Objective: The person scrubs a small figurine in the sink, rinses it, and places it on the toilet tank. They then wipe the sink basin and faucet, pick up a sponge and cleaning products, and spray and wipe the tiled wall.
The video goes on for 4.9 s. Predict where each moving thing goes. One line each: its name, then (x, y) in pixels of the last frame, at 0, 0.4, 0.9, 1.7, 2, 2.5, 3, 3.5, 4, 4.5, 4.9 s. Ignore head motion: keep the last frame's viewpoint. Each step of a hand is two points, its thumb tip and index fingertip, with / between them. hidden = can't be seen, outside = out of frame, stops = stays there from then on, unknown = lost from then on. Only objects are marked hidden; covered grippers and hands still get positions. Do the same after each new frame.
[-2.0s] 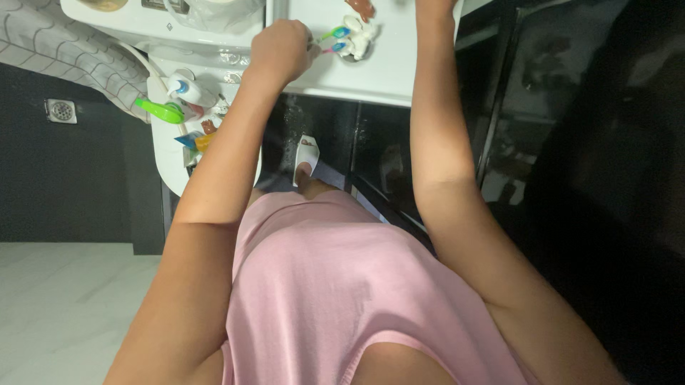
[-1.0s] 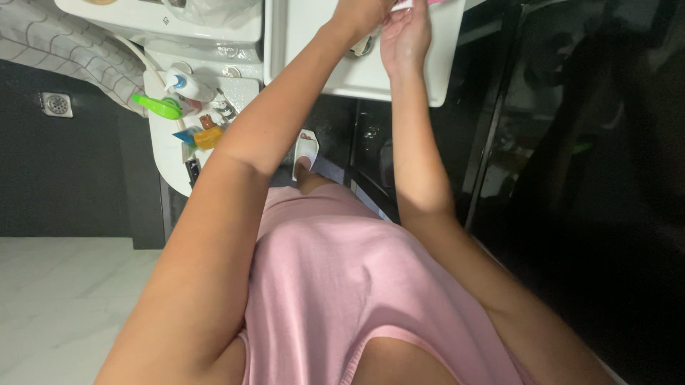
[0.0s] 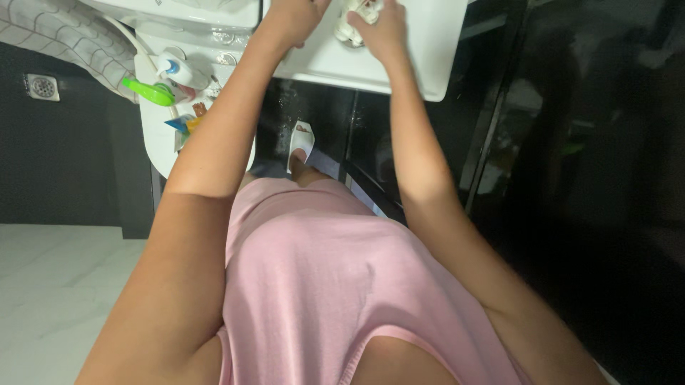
bear figurine toothbrush holder: (359, 19) (355, 16) (367, 14) (357, 14) (352, 7) (356, 11) (363, 25) (363, 20) (350, 17) (360, 13) (356, 1)
pink and green toothbrushes: (351, 5) (326, 10) (333, 16) (334, 15) (338, 13) (335, 15) (331, 28) (334, 22) (318, 51) (319, 48) (311, 52)
left hand: outside/(318, 6) (352, 21)/outside (355, 6)/(352, 11) (360, 6)/(354, 13) (362, 9)/(355, 8) (359, 13)/(350, 8) (357, 12)/(352, 15) (366, 18)/(352, 9) (351, 3)/(345, 5) (352, 3)/(344, 21) outside/(326, 7)
right hand: (360, 15)/outside (371, 16)/outside (369, 19)/(382, 3) (372, 4)/outside outside/(367, 5) (377, 6)/outside (370, 16)/(371, 4) outside/(372, 2) (382, 0)/(375, 2) (382, 10)/(384, 8) outside/(373, 14)

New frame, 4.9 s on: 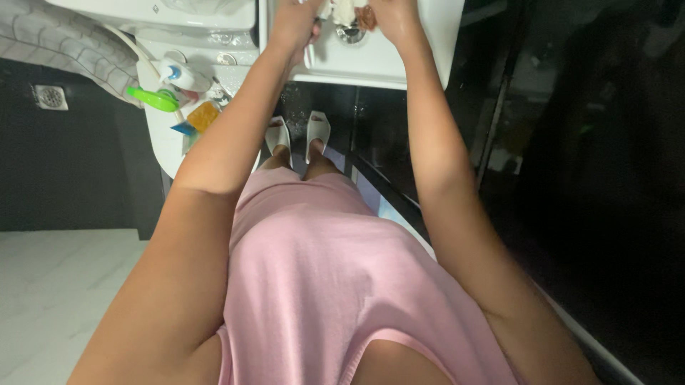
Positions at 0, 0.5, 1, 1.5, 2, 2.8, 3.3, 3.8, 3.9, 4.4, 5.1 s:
bear figurine toothbrush holder: (348, 12) (358, 22) (396, 14) (346, 5) (367, 5) (389, 9) (388, 9) (391, 10) (390, 8) (386, 6) (380, 5)
pink and green toothbrushes: (308, 51) (312, 51) (307, 53) (302, 54) (328, 13) (336, 18) (337, 18) (347, 18) (357, 10) (367, 9) (361, 17)
left hand: outside/(320, 5) outside/(337, 3) outside/(372, 4) outside/(320, 7) (344, 18)/(346, 22) (349, 22)/(348, 24) (350, 26)/(346, 27) (351, 3)/outside (355, 4)/(343, 1) (361, 23)/(365, 10) (358, 33)/(359, 23)
right hand: outside/(368, 9) outside (422, 18)/(412, 7) outside outside outside outside outside outside outside outside

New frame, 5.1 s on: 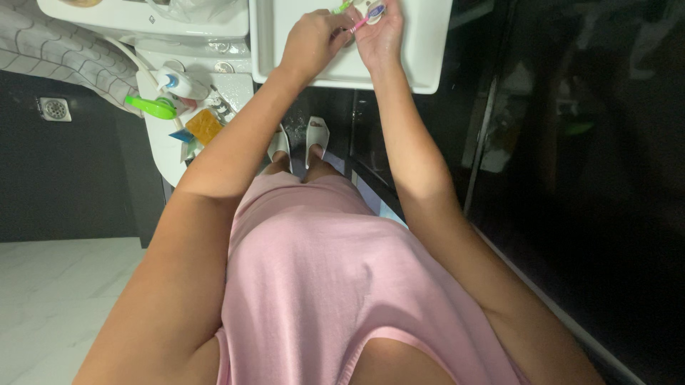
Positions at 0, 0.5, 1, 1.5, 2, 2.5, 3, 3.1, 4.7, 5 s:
bear figurine toothbrush holder: (371, 9) (375, 4) (378, 2) (372, 1) outside outside outside outside outside outside
pink and green toothbrushes: (351, 20) (357, 17) (339, 33) (337, 30) (341, 40) (370, 45) (352, 39) (361, 40) (399, 10) hidden
left hand: (349, 36)/(350, 26) (350, 34)/(338, 2) (336, 14)/(331, 4) (340, 25)/(331, 10) outside outside outside outside unknown
right hand: outside (369, 14)/outside (377, 7)/outside outside (358, 1)/outside (391, 5)/outside outside outside outside (412, 8)/outside

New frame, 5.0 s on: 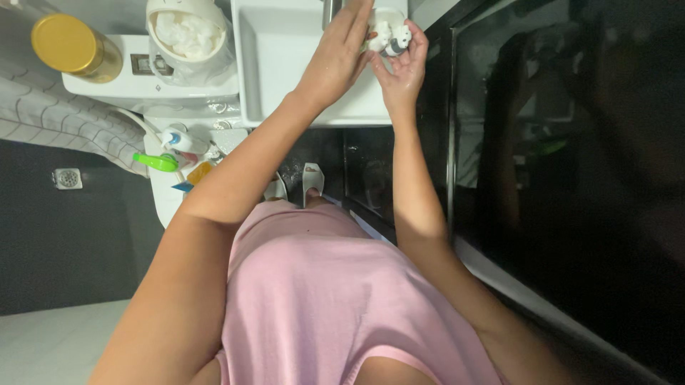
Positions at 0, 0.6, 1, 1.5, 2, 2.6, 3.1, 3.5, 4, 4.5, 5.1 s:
bear figurine toothbrush holder: (385, 34) (354, 30) (358, 31) (357, 37) (352, 34) (387, 0) hidden hidden hidden hidden hidden
pink and green toothbrushes: hidden hidden hidden hidden hidden (382, 39) outside outside outside outside outside
left hand: (371, 56)/(372, 1) (348, 51)/(338, 1) (352, 52)/(343, 2) (350, 55)/(344, 5) (346, 53)/(338, 3) (380, 15)/outside unknown
right hand: (371, 56)/(408, 23) outside outside outside outside (422, 26)/(426, 0) unknown

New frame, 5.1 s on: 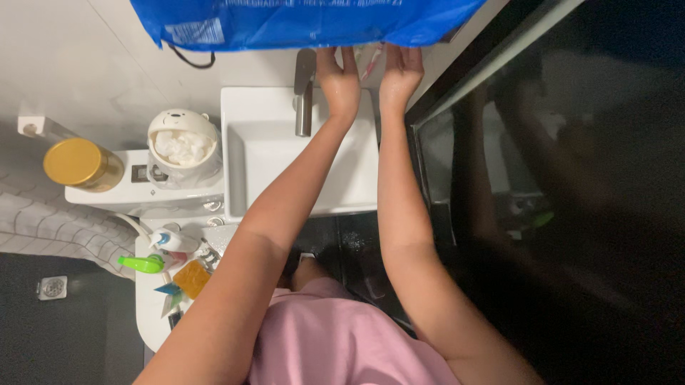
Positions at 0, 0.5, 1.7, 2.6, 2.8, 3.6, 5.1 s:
purple and green toothbrushes: hidden hidden (214, 285) (214, 285) (214, 285) (214, 285) (197, 274)
left hand: (346, 42)/(338, 30) (350, 59)/(349, 57) (356, 54)/(350, 47) unknown
right hand: (392, 43)/(398, 31) (395, 52)/(395, 50) (394, 49)/(403, 38) (202, 195)/(199, 190) (175, 255)/(164, 248) (214, 263)/(201, 250) (210, 259)/(205, 250)

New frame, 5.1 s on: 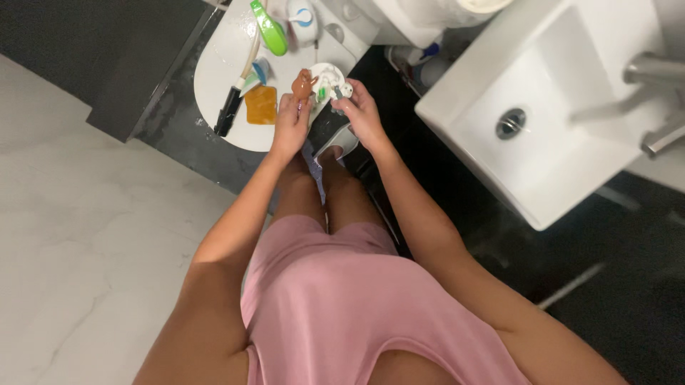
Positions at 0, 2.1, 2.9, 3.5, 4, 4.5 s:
second bear figurine toothbrush holder: (324, 83) (567, 140) (561, 146) (557, 156) (561, 142) (551, 140)
purple and green toothbrushes: (317, 103) (534, 111) (578, 125) (587, 140) (564, 118) (568, 123)
left hand: (309, 102)/(308, 94) (577, 107)/(551, 118) (564, 118)/(571, 109) (587, 130)/(550, 133) (552, 111)/(534, 108) (562, 115)/(552, 99)
right hand: (339, 98)/(338, 81) (621, 142)/(606, 121) (606, 153)/(566, 130) (603, 162)/(559, 138) (592, 132)/(575, 116) (589, 144)/(580, 124)

